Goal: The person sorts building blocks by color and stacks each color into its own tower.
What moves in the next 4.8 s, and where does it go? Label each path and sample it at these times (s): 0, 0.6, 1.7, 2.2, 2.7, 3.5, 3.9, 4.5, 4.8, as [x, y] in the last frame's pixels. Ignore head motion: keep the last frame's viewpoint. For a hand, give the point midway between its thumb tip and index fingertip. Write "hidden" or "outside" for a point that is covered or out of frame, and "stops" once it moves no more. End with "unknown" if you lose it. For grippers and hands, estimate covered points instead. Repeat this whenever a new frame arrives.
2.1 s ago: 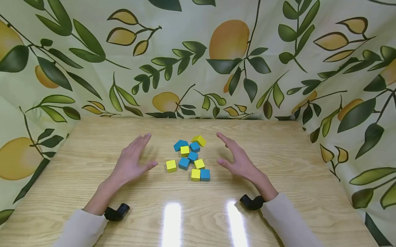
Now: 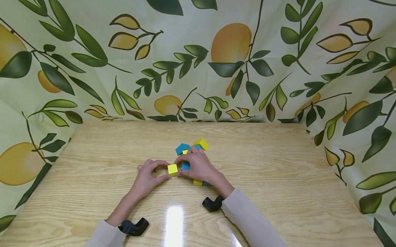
yellow cube block: [173, 169] [157, 170] [146, 170] stops
left hand: [170, 172] [154, 172] [142, 172] stops
right hand: [176, 171] [161, 172] [150, 172] [150, 173] [150, 173] [150, 172] [161, 183] [196, 180] [202, 182]

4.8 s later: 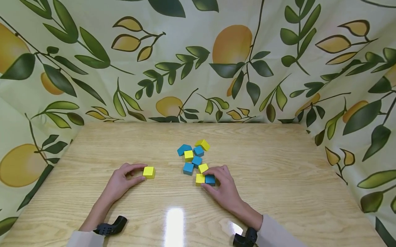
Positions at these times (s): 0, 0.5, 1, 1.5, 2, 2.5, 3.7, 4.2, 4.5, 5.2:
yellow cube block: [200, 179] [198, 181] [198, 181] [198, 182] [194, 175] [180, 171] [158, 172] stops
right hand: [204, 182] [200, 184] [200, 184] [199, 184] [196, 177] [182, 174] [159, 174] stops

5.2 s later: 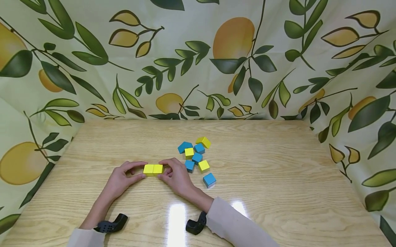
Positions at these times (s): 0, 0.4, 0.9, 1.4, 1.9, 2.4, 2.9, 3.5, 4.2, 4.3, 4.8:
right hand: [159, 171] [159, 171] [159, 170] [159, 170] [168, 164] [207, 158] [211, 163] [208, 166] [209, 167] [210, 166] [210, 162]

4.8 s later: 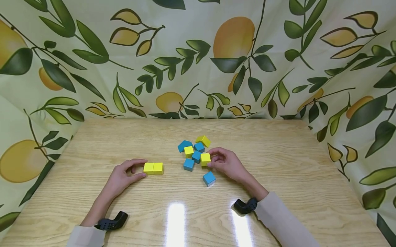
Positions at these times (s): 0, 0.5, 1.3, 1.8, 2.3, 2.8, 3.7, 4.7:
yellow cube block: [205, 159] [192, 157] [155, 162] [147, 164] stops
right hand: [210, 161] [197, 159] [159, 163] [150, 165] [149, 166] [149, 165] [149, 163] [187, 148]

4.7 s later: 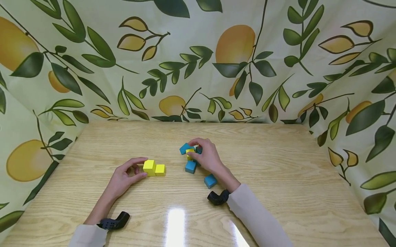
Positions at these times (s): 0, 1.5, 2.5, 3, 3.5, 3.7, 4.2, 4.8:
yellow cube block: [190, 154] [187, 152] [162, 163] [159, 165] stops
right hand: [189, 149] [187, 153] [162, 164] [158, 167] [158, 167] [157, 167] [162, 157] [201, 139]

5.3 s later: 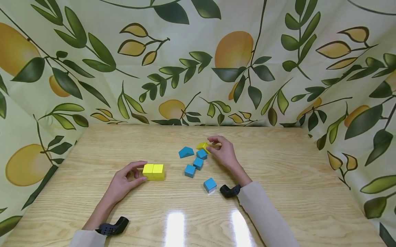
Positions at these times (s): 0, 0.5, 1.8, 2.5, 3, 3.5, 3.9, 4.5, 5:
yellow triangular block: [204, 147] [204, 146] [186, 143] [163, 153] [152, 164] stops
left hand: [146, 172] [146, 172] [145, 170] [144, 169] [144, 168] [142, 169] [143, 168] [142, 168] [140, 166]
right hand: [210, 144] [209, 147] [190, 145] [165, 155] [155, 165] [154, 167] [154, 167] [154, 167] [162, 159]

